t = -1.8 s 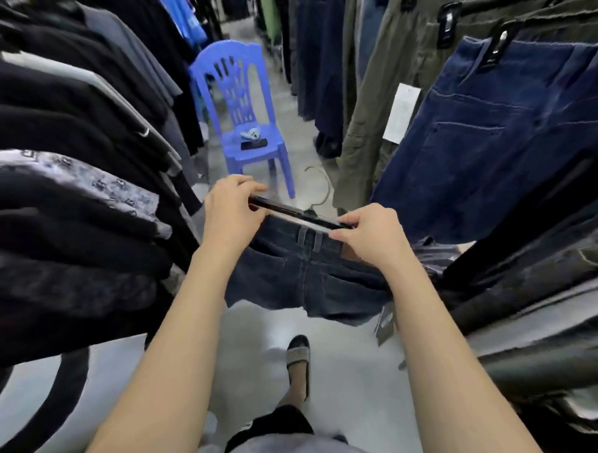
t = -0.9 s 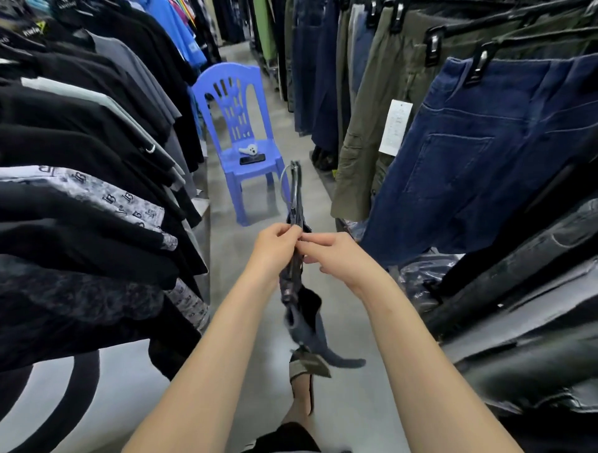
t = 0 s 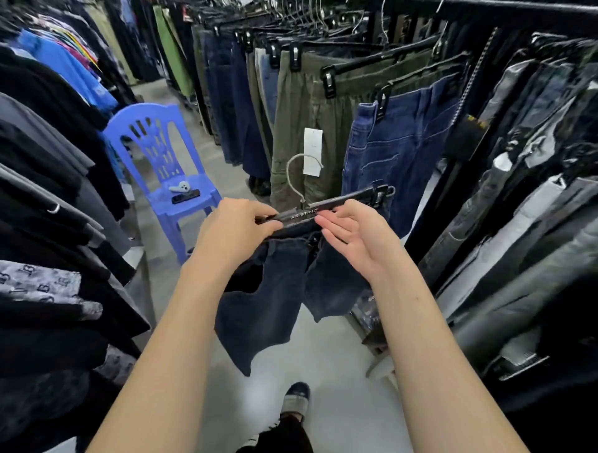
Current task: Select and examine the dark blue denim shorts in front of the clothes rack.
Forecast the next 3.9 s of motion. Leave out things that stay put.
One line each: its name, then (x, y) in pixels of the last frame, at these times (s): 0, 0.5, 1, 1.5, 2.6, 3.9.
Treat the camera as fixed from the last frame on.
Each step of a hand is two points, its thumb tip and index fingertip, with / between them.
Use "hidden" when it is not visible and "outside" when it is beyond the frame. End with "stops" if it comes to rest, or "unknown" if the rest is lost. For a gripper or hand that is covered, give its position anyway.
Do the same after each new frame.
dark gray-blue denim shorts on hanger: (285, 285) (341, 212) (333, 178) (375, 129) (418, 165) (346, 201)
dark blue denim shorts on hanger: (397, 154) (397, 154) (397, 154) (397, 154) (356, 130) (371, 148)
left hand: (279, 218)/(279, 214) (345, 144)/(342, 136) (359, 113)/(366, 100) (429, 67)/(453, 49) (384, 73)/(403, 70) (386, 83)/(396, 99)
right hand: (336, 217)/(328, 211) (401, 140)/(398, 136) (408, 95)/(406, 95) (466, 35)/(471, 32) (501, 86)/(495, 79) (433, 87)/(426, 72)

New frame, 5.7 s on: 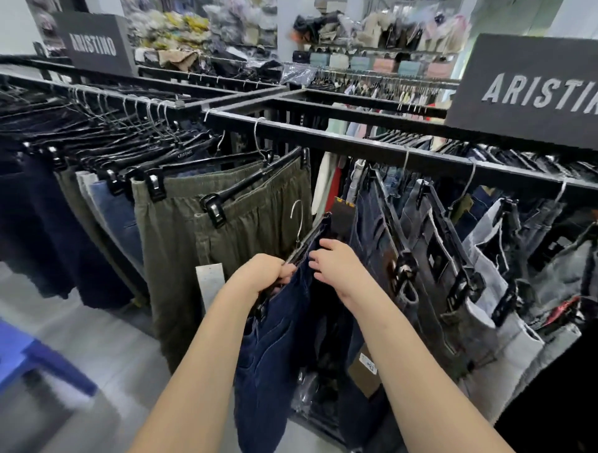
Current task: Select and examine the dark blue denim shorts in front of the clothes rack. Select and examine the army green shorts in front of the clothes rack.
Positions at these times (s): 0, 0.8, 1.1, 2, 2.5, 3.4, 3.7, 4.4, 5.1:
dark blue denim shorts on hanger: (280, 336) outside outside outside (243, 351) (295, 283) (298, 290) (297, 295) (302, 309)
dark olive cargo shorts on hanger: (257, 238) (257, 238) (257, 238) (257, 238) (257, 238) (257, 238) (257, 238) (237, 274) (253, 277)
left hand: (288, 270)/(291, 274) outside outside (108, 395)/(82, 420) (208, 250)/(195, 250) (301, 210)/(293, 198) (307, 214)/(298, 222) (220, 192)/(221, 180) (258, 204)/(260, 201)
right hand: (313, 254)/(316, 241) outside/(167, 435) outside (208, 315)/(214, 304) (265, 220)/(272, 206) (298, 182)/(323, 176) (314, 196)/(336, 179) (327, 193)/(314, 192) (330, 196)/(315, 197)

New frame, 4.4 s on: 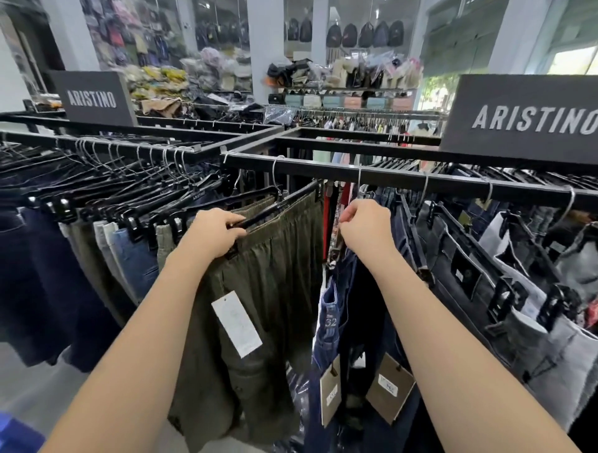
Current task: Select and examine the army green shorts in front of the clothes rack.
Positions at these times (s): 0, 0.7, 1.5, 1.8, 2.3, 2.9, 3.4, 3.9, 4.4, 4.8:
dark blue denim shorts on hanger: (336, 327) (346, 341) (345, 275) stops
dark olive cargo shorts on hanger: (262, 313) (288, 312) (249, 311) (263, 310) stops
army green shorts on hanger: (168, 248) (168, 248) (66, 257) (69, 279) (107, 279) (103, 258) (141, 297) (110, 378) (144, 452) outside
left hand: (247, 230)/(244, 218) (288, 238)/(288, 235) (210, 207)/(225, 207) (221, 221)/(239, 214) (229, 215)/(241, 218) (241, 188)/(250, 199) (209, 256)/(216, 265) (101, 316)/(118, 324) (100, 371)/(108, 382) (201, 369)/(191, 373)
right hand: (352, 222)/(341, 222) (355, 224)/(344, 227) (269, 208)/(280, 230) (226, 208)/(242, 203) (244, 209)/(249, 207) (245, 200)/(242, 191) (263, 231)/(270, 215) (176, 303)/(178, 297) (164, 365)/(168, 359) (198, 385)/(199, 402)

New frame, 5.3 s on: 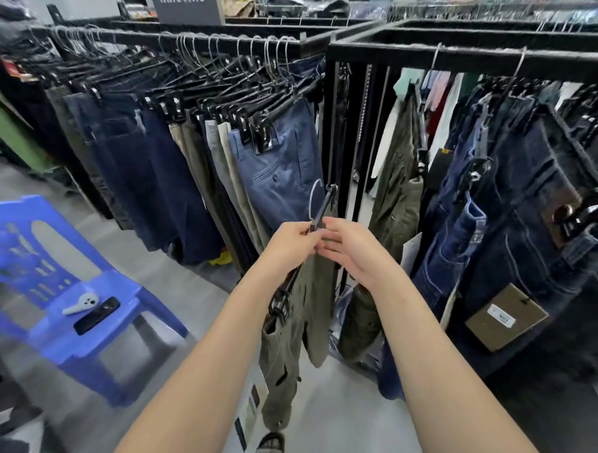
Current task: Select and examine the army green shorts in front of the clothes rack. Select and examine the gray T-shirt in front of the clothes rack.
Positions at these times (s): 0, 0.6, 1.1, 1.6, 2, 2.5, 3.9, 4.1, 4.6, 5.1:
dark olive cargo shorts on hanger: (392, 215) (392, 215) (392, 215) (392, 215) (392, 215) (349, 210) hidden hidden hidden hidden
army green shorts on hanger: (297, 322) (303, 224) (307, 203) (293, 200) (289, 200) (288, 197) hidden hidden hidden hidden
left hand: (318, 234)/(329, 238) (338, 132)/(341, 136) (339, 113)/(342, 121) (322, 115)/(333, 119) (334, 115)/(334, 119) (383, 20)/(406, 18) unknown
right hand: (328, 225)/(319, 224) (341, 137)/(335, 110) (341, 103)/(350, 82) (329, 110)/(335, 101) (335, 104)/(343, 99) (403, 37)/(394, 29) unknown

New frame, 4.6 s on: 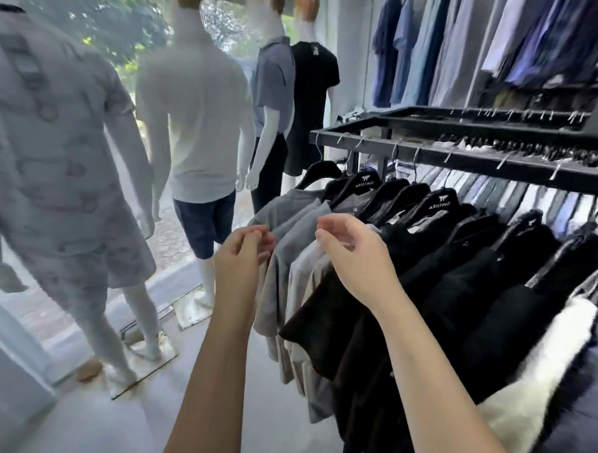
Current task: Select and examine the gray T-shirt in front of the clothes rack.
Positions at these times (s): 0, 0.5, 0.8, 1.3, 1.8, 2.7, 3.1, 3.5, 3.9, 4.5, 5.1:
gray mottled T-shirt with black drawstring: (276, 238) (276, 238) (274, 252) (273, 256) (282, 259) (279, 253) (283, 276) (256, 290) (195, 314) (145, 361) (162, 373)
gray mottled T-shirt: (285, 266) (285, 266) (290, 266) (310, 287) (321, 292) (322, 292) (318, 307) (309, 320) (307, 281) stops
left hand: (257, 235)/(270, 231) (305, 198)/(311, 194) (318, 221)/(318, 205) (302, 218)/(313, 202) (295, 217)/(312, 190) (286, 206)/(292, 206) (294, 229)/(308, 223) (226, 250)/(251, 232) (123, 274)/(139, 249) (59, 298)/(56, 290) (122, 288)/(117, 299)
right hand: (320, 231)/(315, 222) (342, 211)/(339, 202) (316, 194)/(326, 191) (347, 219)/(354, 212) (353, 219)/(360, 210) (357, 222)/(365, 205) (348, 231)/(364, 214) (335, 235)/(335, 222) (218, 251)/(223, 251) (140, 275)/(146, 279) (116, 307)/(104, 312)

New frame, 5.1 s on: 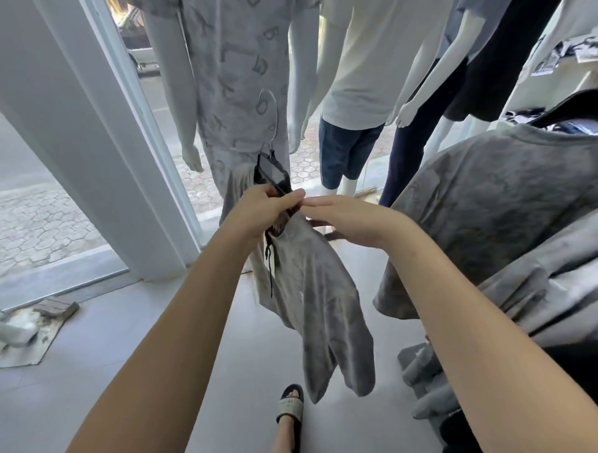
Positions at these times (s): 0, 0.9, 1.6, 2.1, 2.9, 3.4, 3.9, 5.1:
gray mottled T-shirt with black drawstring: (313, 285) (352, 287) (486, 212) (505, 241) (484, 242) (478, 244) (479, 231) (477, 237)
gray mottled T-shirt: (523, 276) (523, 276) (523, 276) (523, 276) (523, 276) (523, 276) (530, 237) (554, 229)
gray mottled T-shirt: (495, 205) (495, 205) (484, 195) (479, 190) (463, 215) (480, 192) (480, 173) (480, 173)
left hand: (307, 192)/(296, 203) (348, 197)/(368, 200) (589, 130)/outside (524, 146)/(531, 130) (508, 168)/(543, 137) (501, 149)/(529, 121) (552, 165)/(584, 142) outside
right hand: (300, 210)/(286, 211) (400, 194)/(396, 184) (584, 78)/outside outside outside (594, 156)/outside outside outside

